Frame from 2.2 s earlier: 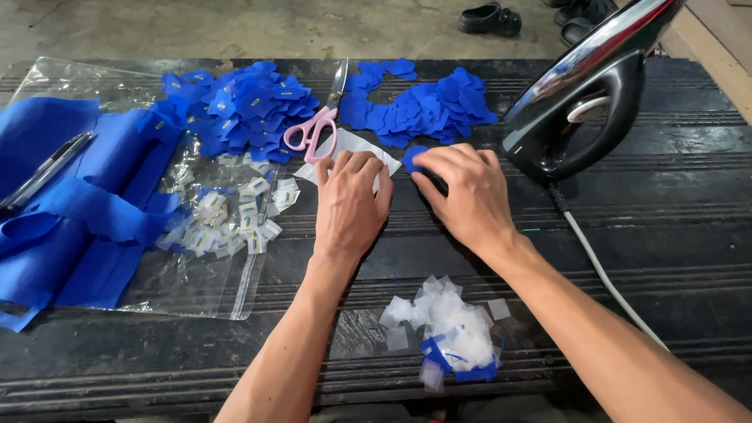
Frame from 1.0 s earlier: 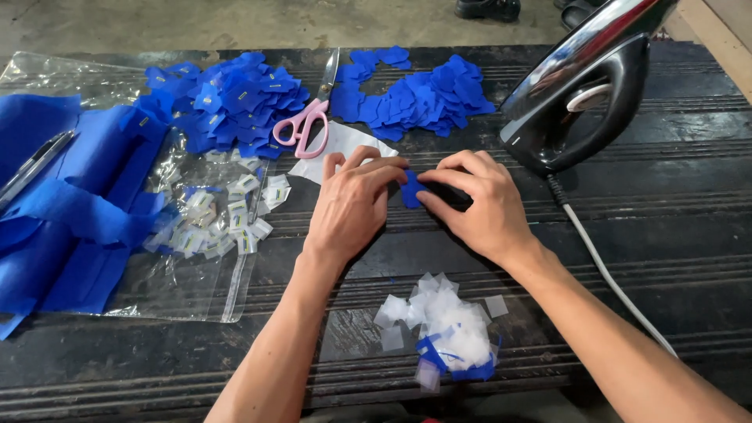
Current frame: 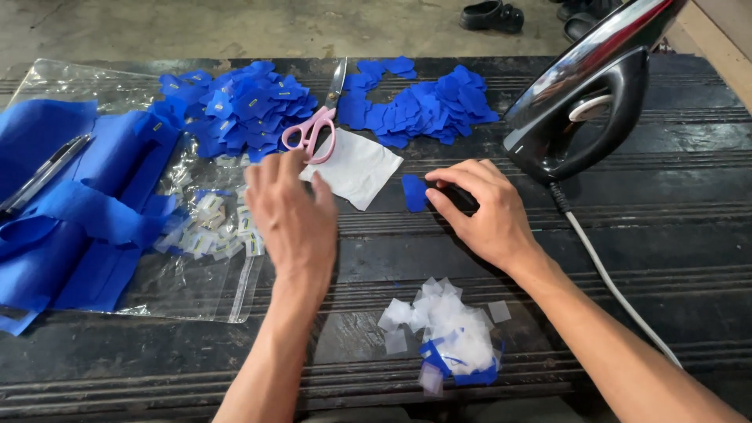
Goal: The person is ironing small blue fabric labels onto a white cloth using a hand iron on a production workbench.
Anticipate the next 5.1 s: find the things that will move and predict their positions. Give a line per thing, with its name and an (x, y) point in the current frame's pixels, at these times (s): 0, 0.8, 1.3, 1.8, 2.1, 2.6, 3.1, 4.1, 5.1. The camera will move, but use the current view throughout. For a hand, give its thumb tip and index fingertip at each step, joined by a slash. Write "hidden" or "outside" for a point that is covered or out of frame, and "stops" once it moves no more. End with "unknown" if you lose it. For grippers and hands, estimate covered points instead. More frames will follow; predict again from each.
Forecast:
left hand: (313, 185)/(308, 161) (287, 198)/(279, 197) (287, 200)/(278, 192) (285, 202)/(278, 188) (290, 196)/(263, 182) (281, 204)/(265, 185) (290, 195)/(268, 177) (310, 179)/(304, 153) (428, 199)/(413, 172)

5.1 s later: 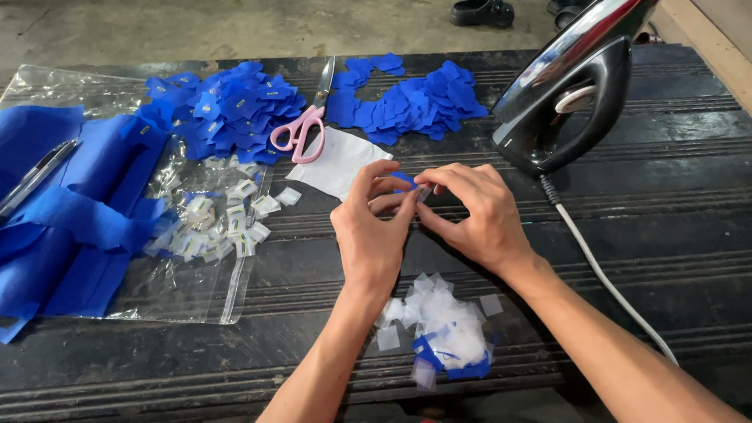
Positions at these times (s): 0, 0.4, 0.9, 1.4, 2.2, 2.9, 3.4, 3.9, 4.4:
small translucent transfer label: (422, 192) (414, 189) (413, 184) (403, 186) stops
left hand: (416, 195)/(401, 169) (406, 198)/(391, 170) (395, 189)/(390, 171) (396, 197)/(392, 181) (396, 195)/(391, 177) (395, 201)/(394, 180) stops
right hand: (412, 200)/(417, 180) (412, 200)/(419, 197) (418, 194)/(417, 186) (410, 192)/(403, 181) (405, 195)/(401, 185) (407, 193)/(408, 169) stops

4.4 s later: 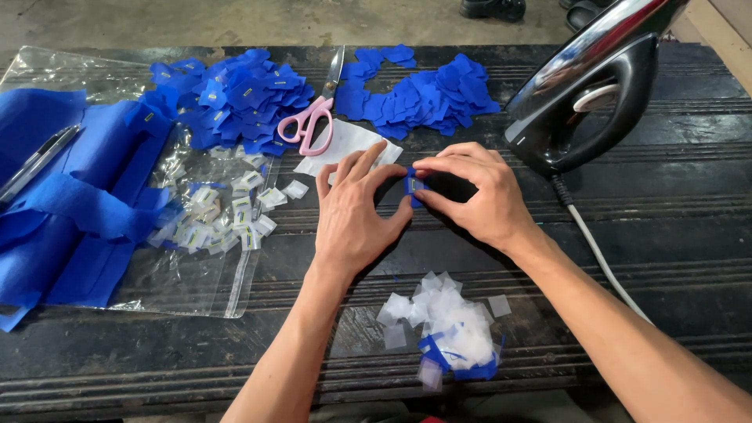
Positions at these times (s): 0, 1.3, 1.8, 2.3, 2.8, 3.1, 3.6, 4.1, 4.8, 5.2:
white pressing cloth: (349, 153) (349, 153) (349, 153) (349, 153) (352, 157) (350, 155) (378, 157) (404, 179) (412, 189) (413, 189)
left hand: (407, 204)/(404, 177) (410, 202)/(404, 175) (409, 202)/(404, 175) (387, 192)/(368, 153) (377, 182)/(367, 164) (372, 172)/(365, 155) (396, 170)/(395, 154) (372, 182)/(362, 187) (384, 188)/(372, 196) (380, 184)/(374, 191)
right hand: (416, 192)/(416, 165) (416, 193)/(417, 163) (419, 193)/(420, 159) (430, 171)/(432, 150) (435, 167)/(432, 155) (429, 171)/(422, 156) (428, 178)/(406, 161) (448, 161)/(435, 160) (448, 166)/(452, 163) (442, 184)/(449, 177)

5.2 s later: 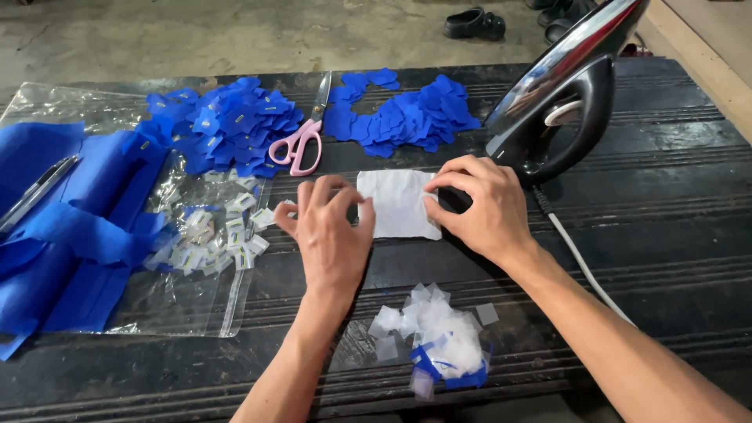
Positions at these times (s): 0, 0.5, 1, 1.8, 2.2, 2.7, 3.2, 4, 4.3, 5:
black and chrome iron: (559, 103) (559, 103) (558, 102) (481, 126) (498, 179) (492, 204) (492, 202) (492, 200) (488, 200) (506, 159)
left hand: (367, 201)/(361, 208) (405, 219)/(381, 192) (408, 218)/(382, 195) (406, 221)/(381, 193) (413, 223)/(384, 195) stops
right hand: (426, 198)/(432, 192) (427, 195)/(429, 191) (560, 128)/(599, 151) (497, 105)/(515, 102) (466, 141)/(514, 149) (472, 188)/(514, 169) (473, 191)/(510, 159) (475, 192)/(510, 158) (471, 192)/(504, 157) (496, 120)/(528, 136)

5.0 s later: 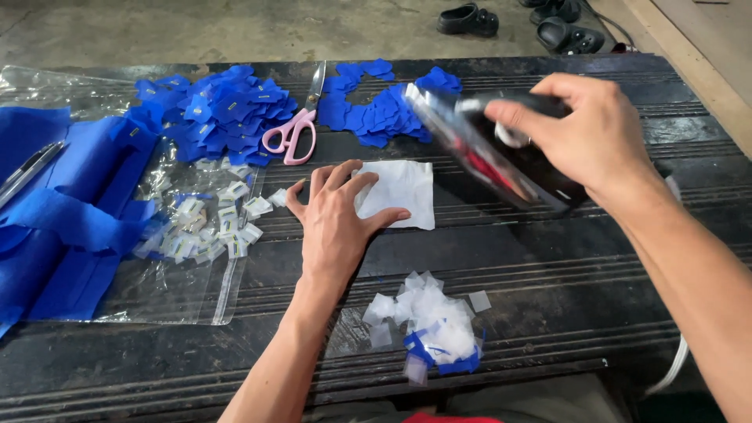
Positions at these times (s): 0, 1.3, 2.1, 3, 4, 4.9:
white pressing cloth: (395, 195) (395, 195) (385, 185) (369, 164) (343, 159) (337, 158)
black and chrome iron: (499, 148) (537, 93) stops
left hand: (408, 215)/(378, 185) (409, 211)/(374, 181) (403, 201)/(389, 196) (366, 171)/(371, 171) (372, 165)/(348, 171) (395, 200)/(383, 178)
right hand: (490, 107)/(521, 125) (547, 109)/(584, 127) (452, 172)/(447, 165) (410, 196)/(403, 193) (411, 195)/(405, 191) (409, 183)/(404, 181)

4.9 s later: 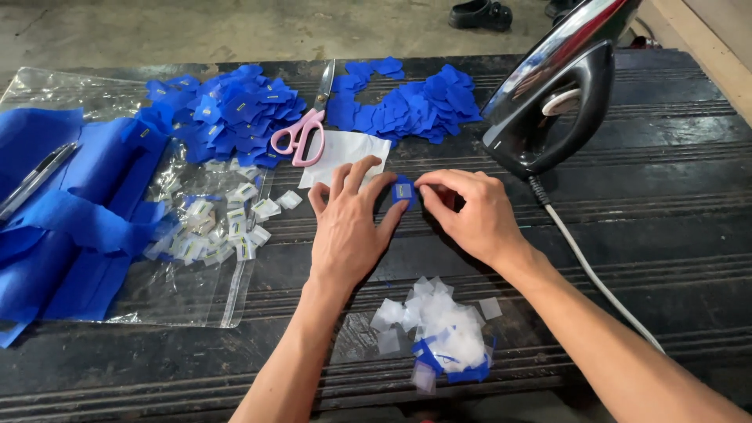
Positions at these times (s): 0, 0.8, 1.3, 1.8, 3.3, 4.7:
small translucent transfer label: (403, 190) (404, 191) (404, 194) (420, 257) hidden hidden
right hand: (419, 187)/(415, 184) (410, 196)/(408, 182) (411, 195)/(411, 187) (422, 252)/(427, 245) (406, 198)/(409, 168) (404, 198)/(407, 179)

